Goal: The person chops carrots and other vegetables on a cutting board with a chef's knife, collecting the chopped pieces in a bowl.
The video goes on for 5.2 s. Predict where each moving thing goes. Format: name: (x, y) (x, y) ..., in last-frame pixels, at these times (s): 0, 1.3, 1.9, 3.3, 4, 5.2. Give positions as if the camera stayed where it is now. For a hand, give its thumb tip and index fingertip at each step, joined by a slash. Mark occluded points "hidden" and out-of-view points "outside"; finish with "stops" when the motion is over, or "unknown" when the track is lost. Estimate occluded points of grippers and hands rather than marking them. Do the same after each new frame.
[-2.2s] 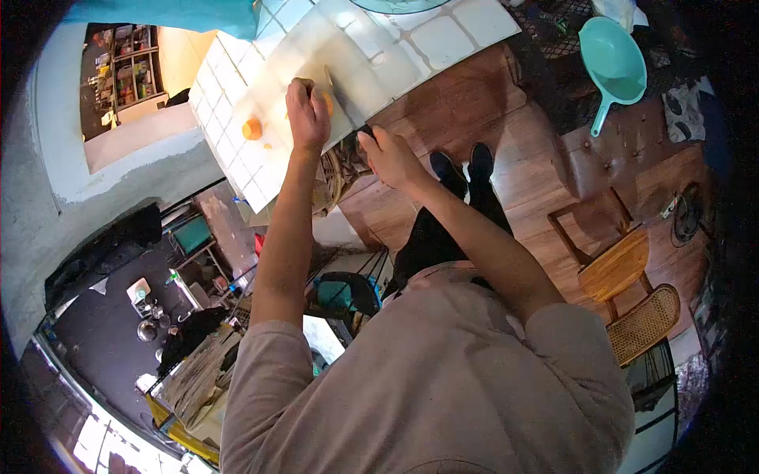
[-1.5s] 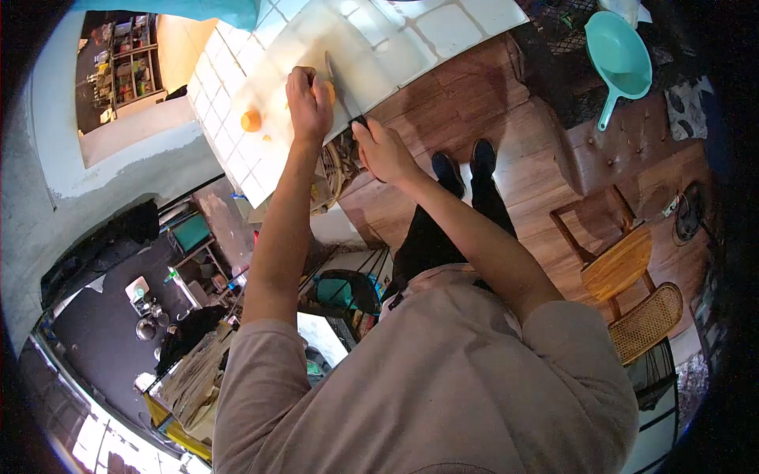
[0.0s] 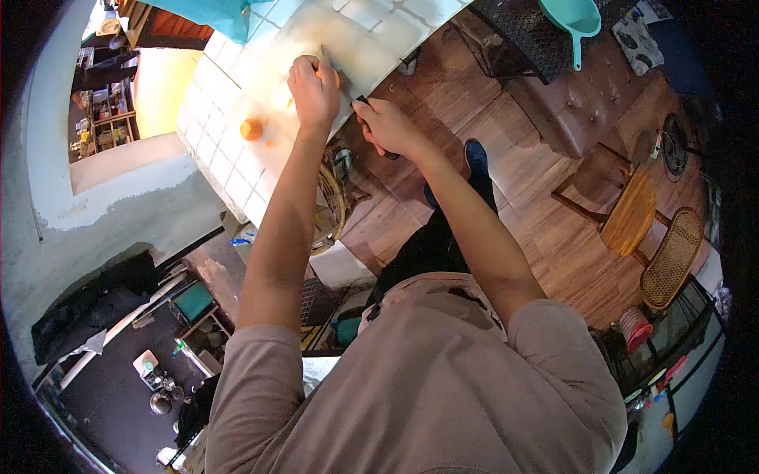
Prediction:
black-handled chef's knife: (352, 92) (350, 98) (350, 99) (343, 108) (326, 111) (315, 101)
tapered peeled carrot piece: (334, 79) hidden hidden (330, 79) (295, 100) hidden
left hand: (327, 62)/(321, 64) (319, 42)/(330, 67) (318, 42)/(330, 65) (310, 46)/(325, 71) (298, 101)/(287, 90) unknown
right hand: (354, 103)/(364, 124) (356, 110)/(363, 131) (352, 112)/(359, 132) (344, 121)/(355, 137) (337, 135)/(352, 131) (337, 118)/(344, 113)

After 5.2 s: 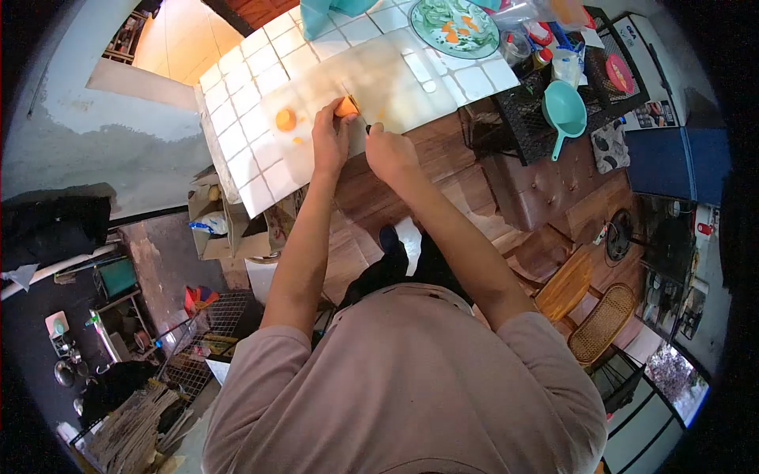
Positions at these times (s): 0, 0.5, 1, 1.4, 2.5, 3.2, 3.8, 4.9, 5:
black-handled chef's knife: (362, 118) (375, 135) (444, 138) (463, 84) (517, 45) (459, 66) (361, 103) (438, 48) (427, 56)
tapered peeled carrot piece: hidden (342, 107) (337, 98) (337, 98) (337, 98) (341, 104) (324, 119) (363, 94) (368, 95)
small carrot end slice: hidden (362, 104) (363, 104) (364, 100) (468, 19) hidden hidden hidden hidden
right hand: (375, 139)/(380, 138) (385, 158)/(395, 161) (446, 155)/(450, 169) (472, 100)/(476, 115) (529, 57)/(535, 68) (480, 81)/(474, 79) (381, 115)/(381, 105) (448, 68)/(452, 71) (446, 75)/(446, 82)

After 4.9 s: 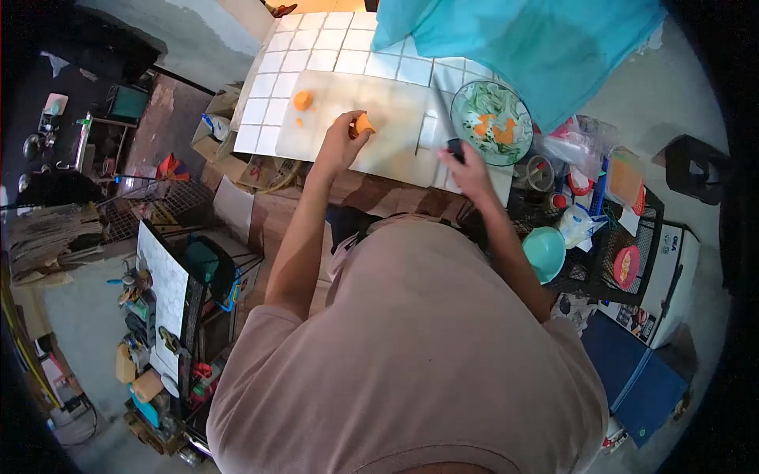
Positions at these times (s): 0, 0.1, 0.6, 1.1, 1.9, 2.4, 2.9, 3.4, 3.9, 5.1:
black-handled chef's knife: (449, 130) (431, 131) (390, 134) (387, 134) (380, 127) (381, 128) (380, 128) (393, 131) (383, 130) (381, 129)
left hand: (369, 133)/(362, 113) (374, 132)/(368, 117) (370, 128)/(362, 114) (375, 124)/(370, 113) (372, 122)/(368, 111) stops
right hand: (441, 152)/(447, 156) (430, 156)/(430, 161) (401, 157)/(409, 154) (395, 156)/(405, 153) (395, 156)/(400, 148) (393, 153)/(400, 148) (389, 152)/(399, 148) (400, 152)/(409, 151) (389, 152)/(400, 151) (387, 150)/(398, 149)

